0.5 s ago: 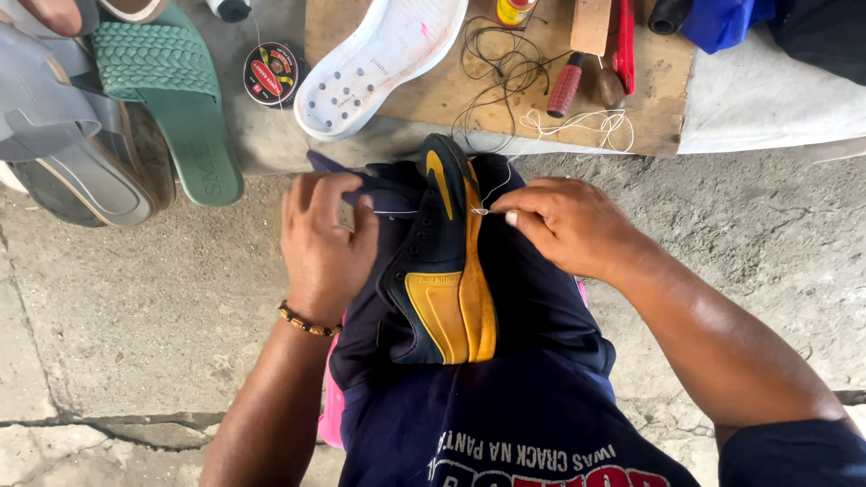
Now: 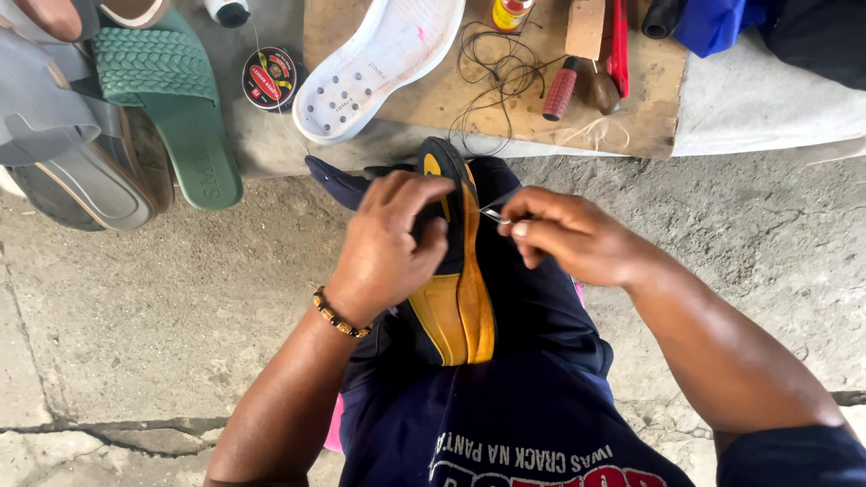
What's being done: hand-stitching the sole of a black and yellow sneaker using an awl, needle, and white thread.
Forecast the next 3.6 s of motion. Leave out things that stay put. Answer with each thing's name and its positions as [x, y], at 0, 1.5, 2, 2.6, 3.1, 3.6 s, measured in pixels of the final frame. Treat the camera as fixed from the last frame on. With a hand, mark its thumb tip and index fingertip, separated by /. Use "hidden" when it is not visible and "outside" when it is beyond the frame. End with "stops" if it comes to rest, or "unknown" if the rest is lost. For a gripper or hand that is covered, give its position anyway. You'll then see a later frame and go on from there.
wooden-handled stitching awl: [498, 219] [575, 220] [552, 202] [528, 200] [500, 217] [500, 214]
white thread: [492, 212] [511, 188] [506, 201] stops
left hand: [436, 220]/[454, 185] [495, 165]/[500, 122] [479, 159]/[490, 126] [422, 219]/[420, 207] [429, 225]/[430, 222] [432, 240]/[422, 228]
right hand: [524, 229]/[501, 226] [566, 170]/[557, 177] [543, 203]/[556, 209] [505, 207]/[503, 170] [502, 208]/[497, 211] [494, 221]/[495, 218]

